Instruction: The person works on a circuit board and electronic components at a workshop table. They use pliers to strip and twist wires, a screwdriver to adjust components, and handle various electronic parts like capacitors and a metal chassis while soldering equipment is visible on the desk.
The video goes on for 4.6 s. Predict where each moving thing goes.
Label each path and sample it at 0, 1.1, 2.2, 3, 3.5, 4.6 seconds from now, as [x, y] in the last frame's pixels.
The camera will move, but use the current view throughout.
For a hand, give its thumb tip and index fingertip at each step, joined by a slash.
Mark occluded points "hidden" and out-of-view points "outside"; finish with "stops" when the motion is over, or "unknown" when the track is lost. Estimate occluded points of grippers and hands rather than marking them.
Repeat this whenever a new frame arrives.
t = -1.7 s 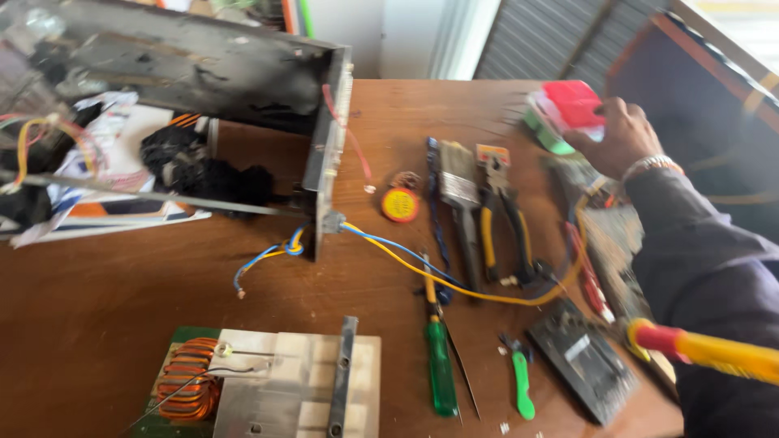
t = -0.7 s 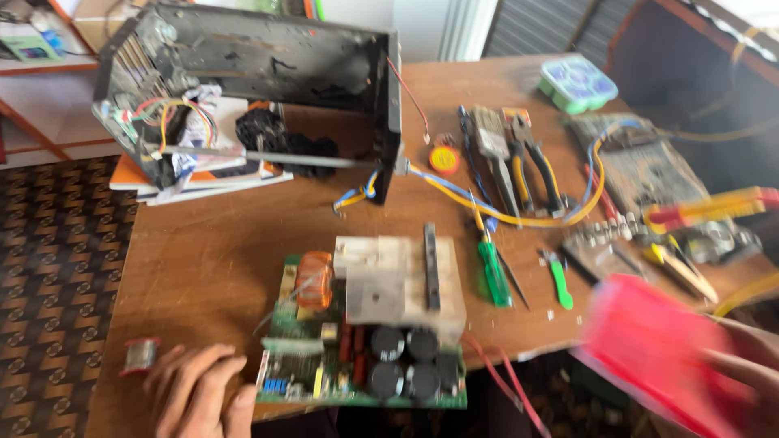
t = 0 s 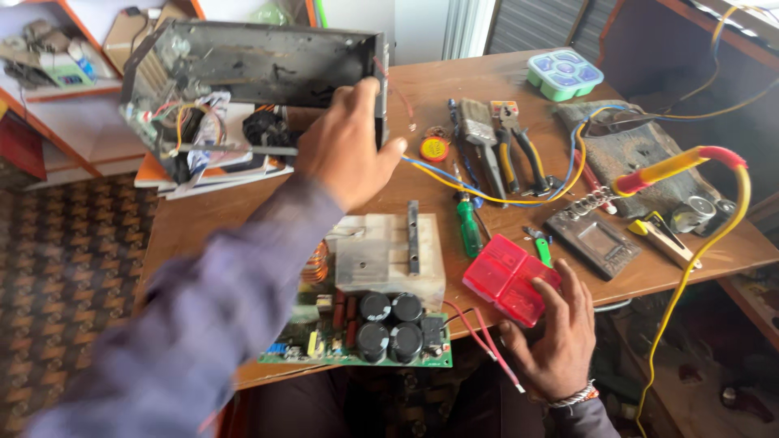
red plastic compartment box: [511, 280] [510, 274] [508, 277] [568, 301] [574, 301] [508, 281]
open metal chassis: [258, 95] [247, 94] [253, 103] [271, 98] [275, 108] [227, 85]
left hand: [397, 142]/[374, 89] [383, 130]/[374, 77] [367, 156]/[357, 90] [370, 144]/[381, 129] [382, 141]/[386, 135] [376, 134]/[371, 117]
right hand: [502, 319]/[538, 277] [502, 313]/[537, 271] [500, 314]/[535, 273] [591, 281]/[621, 259] [603, 257]/[613, 247] [509, 305]/[568, 262]

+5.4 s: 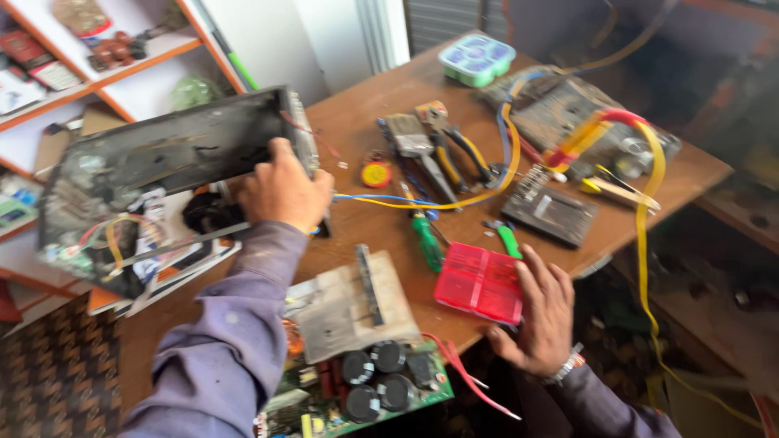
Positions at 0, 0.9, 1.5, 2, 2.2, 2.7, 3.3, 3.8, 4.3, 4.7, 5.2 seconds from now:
red plastic compartment box: [482, 283] [517, 271] [507, 281] [501, 279] [504, 274] [511, 289] [509, 279] [506, 277] [495, 276] stops
open metal chassis: [177, 183] [223, 196] stops
left hand: [323, 174]/[290, 158] [470, 307]/[461, 215] [501, 334]/[500, 235] [500, 327]/[492, 234] [509, 331]/[487, 231] [485, 342]/[486, 260] [503, 331]/[481, 258] [511, 293]/[479, 257] [494, 296]/[470, 256] stops
right hand: [486, 326]/[523, 261] [531, 313]/[545, 263] [529, 314]/[538, 272] [527, 312]/[536, 269] [528, 305]/[530, 274] [523, 314]/[520, 291] [525, 284]/[549, 272] [521, 324]/[511, 292] [504, 325]/[487, 287] [508, 315]/[501, 296] [509, 303]/[503, 291]

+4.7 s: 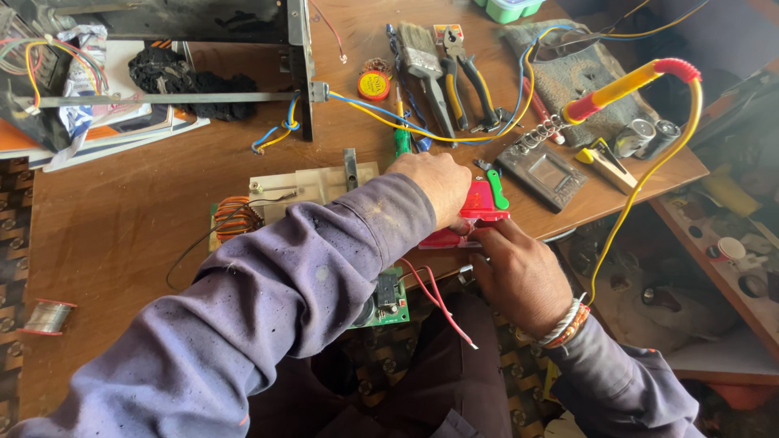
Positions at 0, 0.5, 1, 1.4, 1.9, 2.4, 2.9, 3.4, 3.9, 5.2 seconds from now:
red plastic compartment box: [475, 214] [472, 216] [471, 218] [468, 216] [468, 216] [473, 216] [472, 219] [481, 218] [464, 205] outside
small metal crimp terminal: hidden hidden hidden hidden hidden hidden [521, 230] [526, 192] stops
left hand: [465, 237]/[448, 196] [462, 236]/[447, 193] [463, 238]/[445, 196] [464, 235]/[442, 199] [464, 235]/[440, 196] [460, 230]/[444, 197] [466, 239]/[447, 196] [454, 227]/[462, 215] [463, 251]/[482, 206] outside
right hand: [475, 260]/[473, 240] [480, 248]/[478, 235] [496, 241]/[499, 229] [526, 213]/[534, 201] [507, 251]/[508, 239] [488, 249]/[480, 233] [520, 230]/[527, 225] [521, 251]/[531, 222] [497, 251]/[503, 225] unknown

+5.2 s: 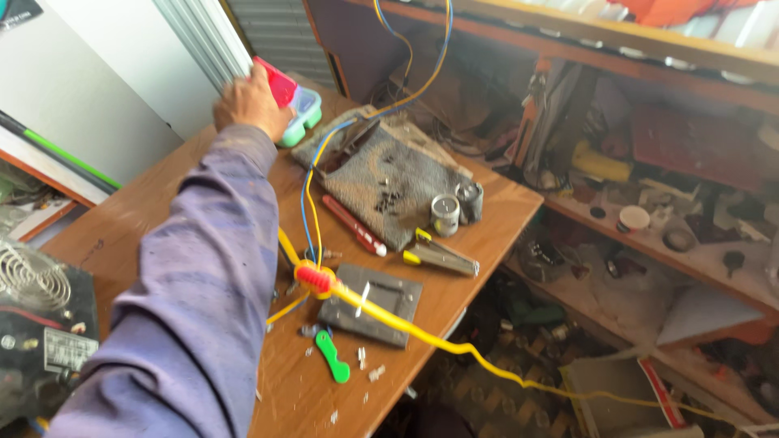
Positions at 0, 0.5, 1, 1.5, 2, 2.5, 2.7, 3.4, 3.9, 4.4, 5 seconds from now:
red plastic compartment box: [275, 85] [297, 93] [297, 93] hidden hidden hidden hidden hidden hidden hidden hidden
small metal crimp terminal: [376, 372] [376, 372] [376, 372] outside outside outside outside outside outside outside outside
left hand: [293, 113]/[257, 76] [277, 103]/[259, 79] outside outside outside outside outside outside outside outside outside

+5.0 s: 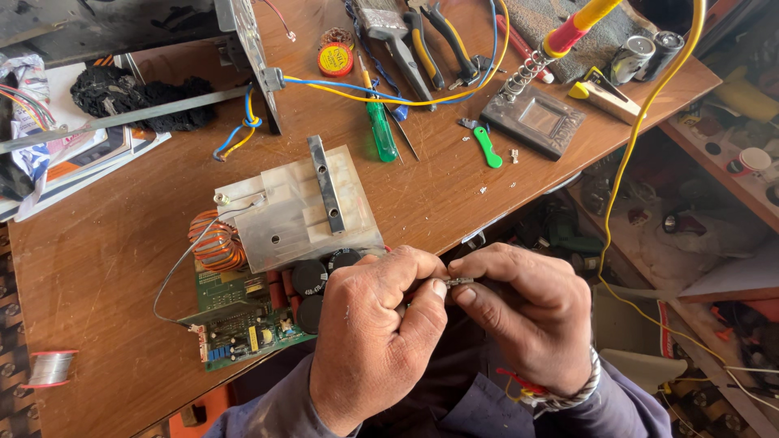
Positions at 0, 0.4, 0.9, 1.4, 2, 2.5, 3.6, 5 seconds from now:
small metal crimp terminal: [460, 281] [484, 240] [503, 206] [500, 213] [505, 212] [500, 206] [497, 204] hidden
red lead wire: [441, 281] hidden hidden hidden [493, 211] [487, 206] hidden hidden
left hand: [439, 281]/[443, 280] [513, 249]/[500, 257] [500, 199]/[501, 191] [491, 204]/[486, 202] [481, 204]/[479, 197] [481, 196]/[474, 185] [482, 204]/[470, 190] [497, 192]/[494, 194]
right hand: [457, 290]/[459, 274] [518, 259]/[529, 245] [506, 213]/[515, 202] [504, 221]/[509, 203] [504, 222]/[509, 202] [508, 217]/[516, 202] [509, 209]/[507, 196] [510, 210]/[506, 197]

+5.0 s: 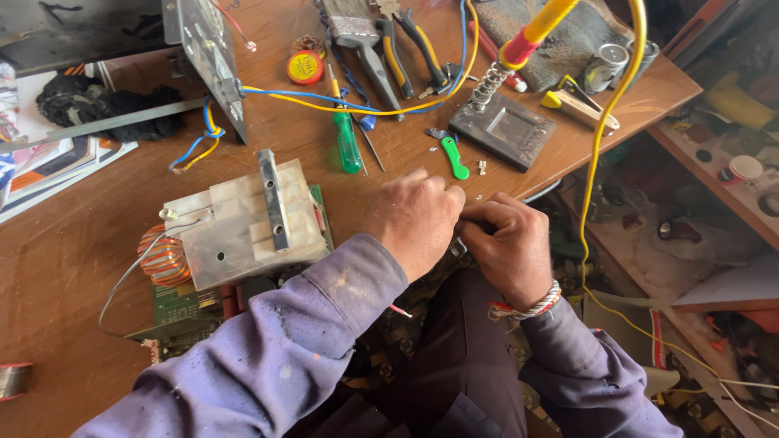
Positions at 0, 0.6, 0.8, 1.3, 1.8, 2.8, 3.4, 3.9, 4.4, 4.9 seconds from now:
green-handled screwdriver: [346, 135] [346, 135] [346, 135] [346, 135] [346, 135] [346, 135] [346, 135] [346, 135] [325, 141] [365, 84]
thin metal tweezers: [370, 147] [370, 147] [370, 147] [370, 147] [370, 147] [370, 147] [370, 147] [370, 147] [370, 147] [416, 92]
red lead wire: hidden [387, 212] [387, 210] [386, 213] [387, 212] [351, 253] [349, 248] [354, 243] [372, 241] [371, 243]
left hand: [450, 208]/[448, 210] [448, 285]/[444, 229] [444, 284]/[445, 221] [442, 284]/[441, 221] [452, 260]/[443, 213] [444, 211]/[440, 210] [437, 214]/[439, 204] [439, 201]/[441, 199] [440, 203]/[441, 199] [443, 197]/[443, 200]
right hand: [465, 226]/[462, 213] [464, 227]/[464, 214] [463, 228]/[462, 213] [464, 229]/[459, 213] [464, 230]/[459, 214] [468, 242]/[458, 216] [472, 242]/[463, 212] [446, 163]/[435, 150] [340, 140]/[310, 136] [365, 100]/[357, 69]

